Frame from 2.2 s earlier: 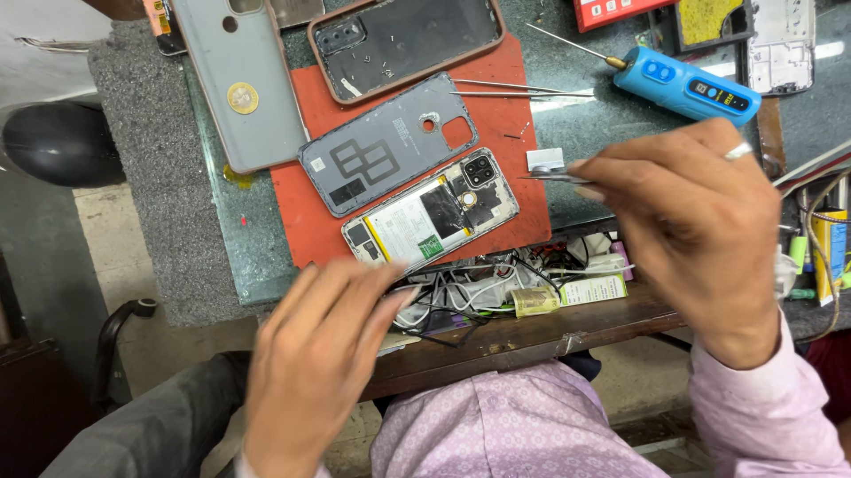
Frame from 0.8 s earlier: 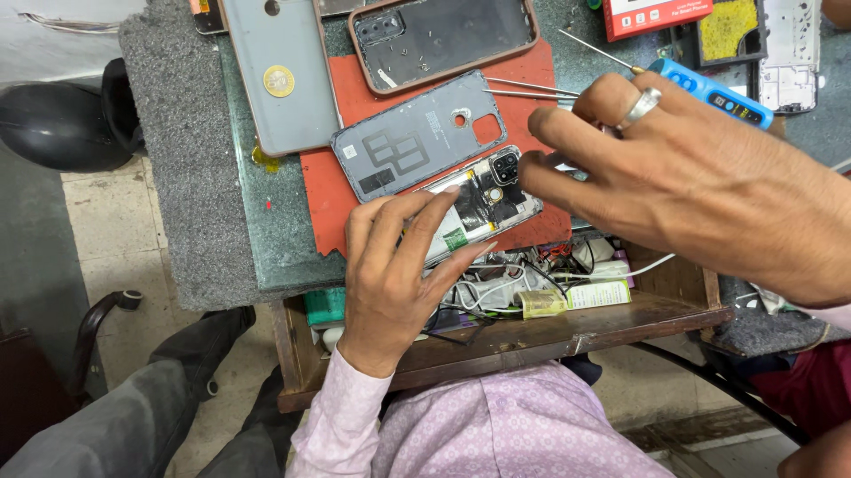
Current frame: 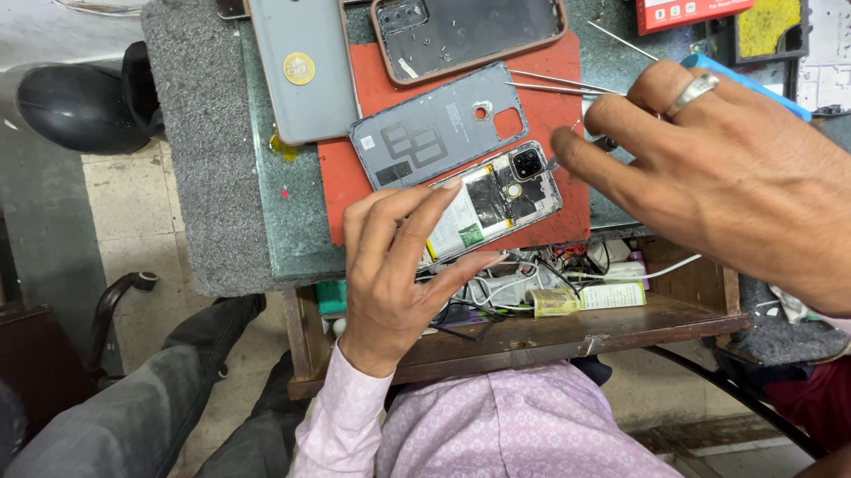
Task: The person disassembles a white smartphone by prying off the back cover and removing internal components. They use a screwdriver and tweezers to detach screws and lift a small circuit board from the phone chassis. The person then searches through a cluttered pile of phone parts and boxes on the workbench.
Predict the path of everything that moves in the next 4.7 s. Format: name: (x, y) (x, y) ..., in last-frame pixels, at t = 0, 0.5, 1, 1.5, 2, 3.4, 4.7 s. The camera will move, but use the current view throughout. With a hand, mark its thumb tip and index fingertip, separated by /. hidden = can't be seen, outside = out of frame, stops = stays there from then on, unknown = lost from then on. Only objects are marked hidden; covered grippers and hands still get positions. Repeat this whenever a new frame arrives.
white smartphone with exposed battery: (476, 210) (481, 206) (484, 201) (493, 199) (489, 198) (482, 199) (478, 198)
silver screwdriver with red cap: (598, 145) (600, 160) (636, 155) (620, 151) (640, 127) (653, 131) (620, 152)
left hand: (495, 255)/(453, 183) (533, 192)/(526, 152) (529, 179)/(528, 159) (531, 182)/(528, 162) (528, 179)/(528, 163) (547, 228)/(517, 155) (541, 228)/(512, 169)
right hand: (640, 188)/(569, 134) (638, 160)/(601, 148) (613, 167)/(646, 108) (582, 164)/(656, 103) (608, 135)/(706, 93) (621, 136)/(721, 83) (600, 153)/(675, 109)

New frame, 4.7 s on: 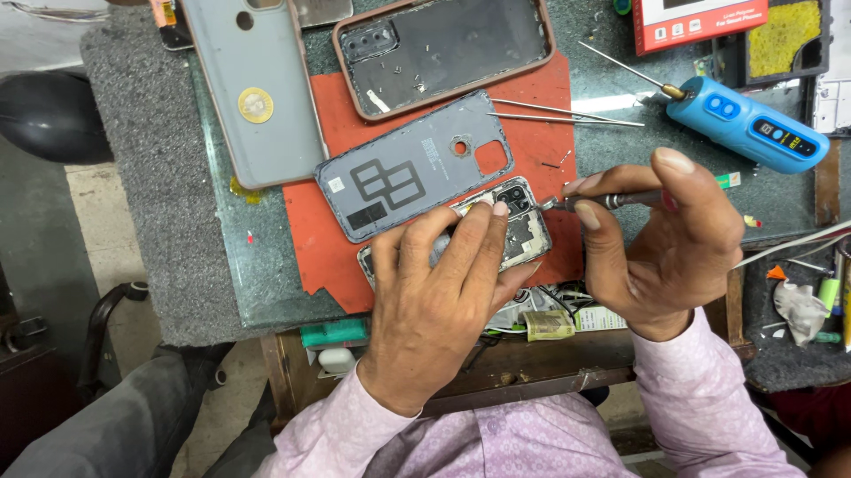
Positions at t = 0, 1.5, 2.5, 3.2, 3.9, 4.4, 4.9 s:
white smartphone with exposed battery: (459, 240) (455, 249) (449, 264) (628, 212) (450, 241) (452, 241) (457, 238)
silver screwdriver with red cap: (612, 200) (565, 211) (511, 242) (745, 255) (616, 283) (704, 224) (597, 198)
gray phone back cover: (414, 165) (414, 165) (414, 165) (454, 143) (453, 135) stops
brown-rimmed black phone case holding screws: (444, 49) (444, 49) (444, 49) (453, 30) (446, 30) stops
left hand: (528, 271)/(495, 210) (451, 312)/(370, 230) (437, 322)/(388, 247) (454, 204)/(440, 96) (415, 227)/(449, 180) (495, 280)/(480, 186) (505, 280)/(492, 182)
right hand: (591, 196)/(673, 163) (582, 200)/(569, 184) (497, 246)/(488, 213) (664, 238)/(660, 208) (578, 263)/(567, 270) (652, 213)/(706, 183) (564, 199)/(592, 174)

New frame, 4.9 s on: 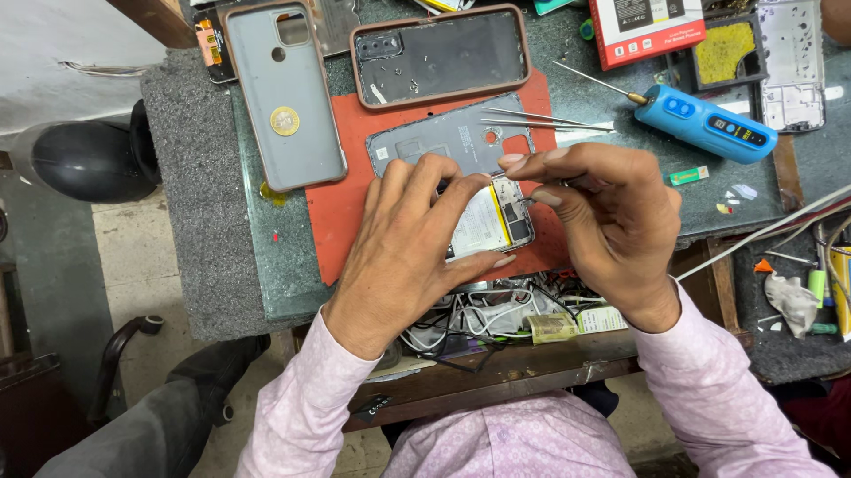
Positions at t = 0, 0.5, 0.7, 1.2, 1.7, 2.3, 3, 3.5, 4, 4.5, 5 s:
silver screwdriver with red cap: (574, 182) (566, 174) (557, 178) (542, 182) (552, 185) (558, 183) (561, 186) (612, 165) (583, 189) (557, 200) (554, 197)
left hand: (504, 265)/(486, 177) (504, 260)/(486, 177) (503, 261)/(486, 179) (510, 246)/(501, 168) (495, 213)/(510, 179) (496, 211)/(510, 180) (509, 203)/(511, 178) (527, 207)/(514, 183) (523, 189)/(508, 174) stops
right hand: (548, 187)/(567, 160) (528, 176)/(550, 121) (521, 193)/(547, 129) (549, 182)/(536, 134) (543, 190)/(545, 147) (565, 192)/(548, 148) (583, 199)/(558, 144) (608, 163)/(663, 108) (575, 185)/(612, 131) (570, 215)/(550, 178) (570, 200)/(546, 170)

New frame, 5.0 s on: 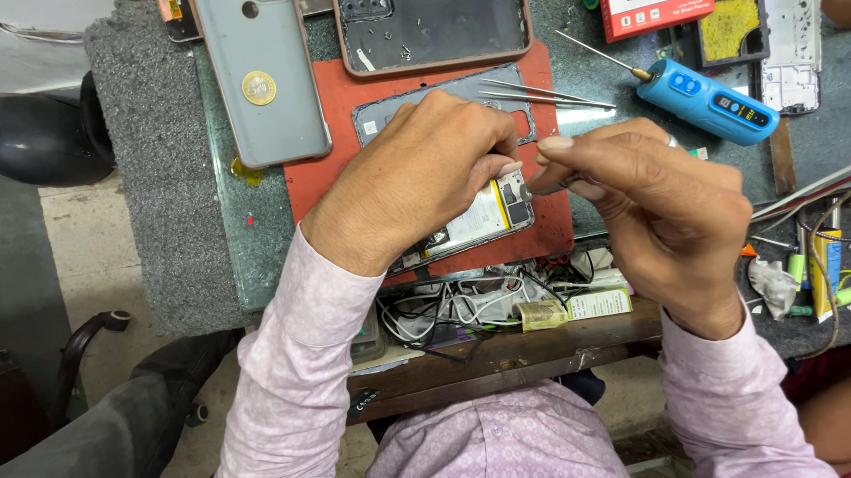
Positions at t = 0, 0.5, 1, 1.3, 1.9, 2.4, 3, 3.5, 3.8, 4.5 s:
silver screwdriver with red cap: (561, 182) (560, 184) (565, 174) (570, 177) (572, 183) (629, 146) (667, 121) (641, 123) (517, 147) (500, 115)
left hand: (521, 168)/(507, 152) (522, 170)/(508, 153) (519, 165)/(512, 150) (522, 171)/(505, 158) (520, 162)/(513, 150) (521, 183)/(509, 165) (476, 107)/(468, 99) (455, 134)/(450, 114) (413, 106)/(411, 83) (481, 248)/(459, 165)
right hand: (576, 185)/(555, 151) (575, 186)/(562, 151) (568, 190)/(570, 143) (579, 179)/(580, 127) (583, 177)/(575, 134) (600, 152)/(695, 99) (634, 128)/(730, 87) (615, 121)/(697, 104) (520, 156)/(536, 160) (524, 130)/(521, 121)

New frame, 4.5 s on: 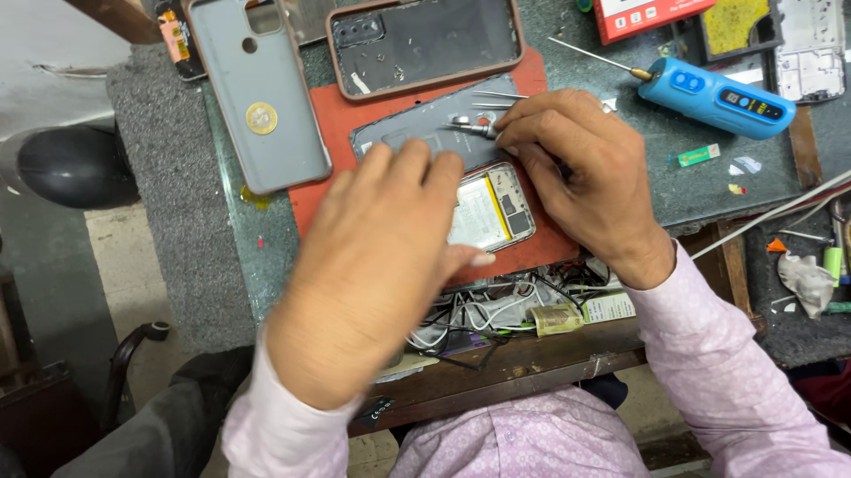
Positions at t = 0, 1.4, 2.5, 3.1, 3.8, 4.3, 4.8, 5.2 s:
white smartphone with exposed battery: (459, 220) (516, 206) (542, 212) (546, 222) (473, 236) (473, 247) stops
silver screwdriver with red cap: (489, 129) (514, 132) stops
small silver razor blade: (572, 174) (572, 174) (572, 174) (572, 174) (572, 172) (593, 187) (581, 232) (578, 229)
left hand: (476, 258)/(450, 180) (541, 257)/(502, 199) (566, 254)/(554, 120) (551, 267)/(570, 139) (557, 252)/(576, 172) (545, 247)/(540, 202) (541, 240)/(535, 201) (538, 242)/(534, 203)
right hand: (515, 141)/(510, 133) (604, 170)/(603, 137) (619, 246)/(597, 213) (631, 259)/(596, 236) (601, 188)/(600, 151) (614, 192)/(609, 172) (627, 229)/(601, 204) (621, 228)/(593, 203)

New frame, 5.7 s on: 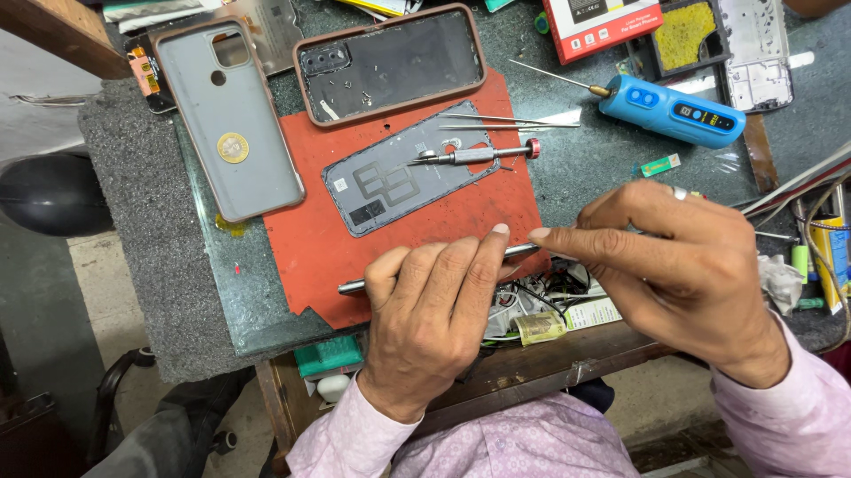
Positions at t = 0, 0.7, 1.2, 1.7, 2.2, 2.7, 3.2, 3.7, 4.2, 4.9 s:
white smartphone with exposed battery: (439, 268) (438, 270) (442, 273) (454, 275) (452, 274) (458, 275) (463, 260) (521, 188) (490, 200) (492, 194)
small silver razor blade: (540, 247) (542, 252) (544, 255) (544, 256) (546, 256) (543, 258) (585, 177) (576, 164) (564, 149) (564, 149)
left hand: (500, 265)/(496, 225) (484, 268)/(496, 225) (485, 282)/(499, 247) (487, 271)/(494, 263) (496, 268)/(499, 253) (461, 295)/(501, 260) (497, 276)/(505, 245) (498, 248)/(481, 192) (452, 249)/(450, 187) (457, 237)/(446, 183)
right hand: (593, 252)/(551, 229) (571, 258)/(542, 241) (584, 265)/(546, 237) (573, 273)/(544, 241) (569, 269)/(545, 240) (570, 273)/(544, 241) (584, 193)/(578, 161) (489, 277)/(564, 127) (485, 265)/(518, 131) (483, 268)/(518, 131)

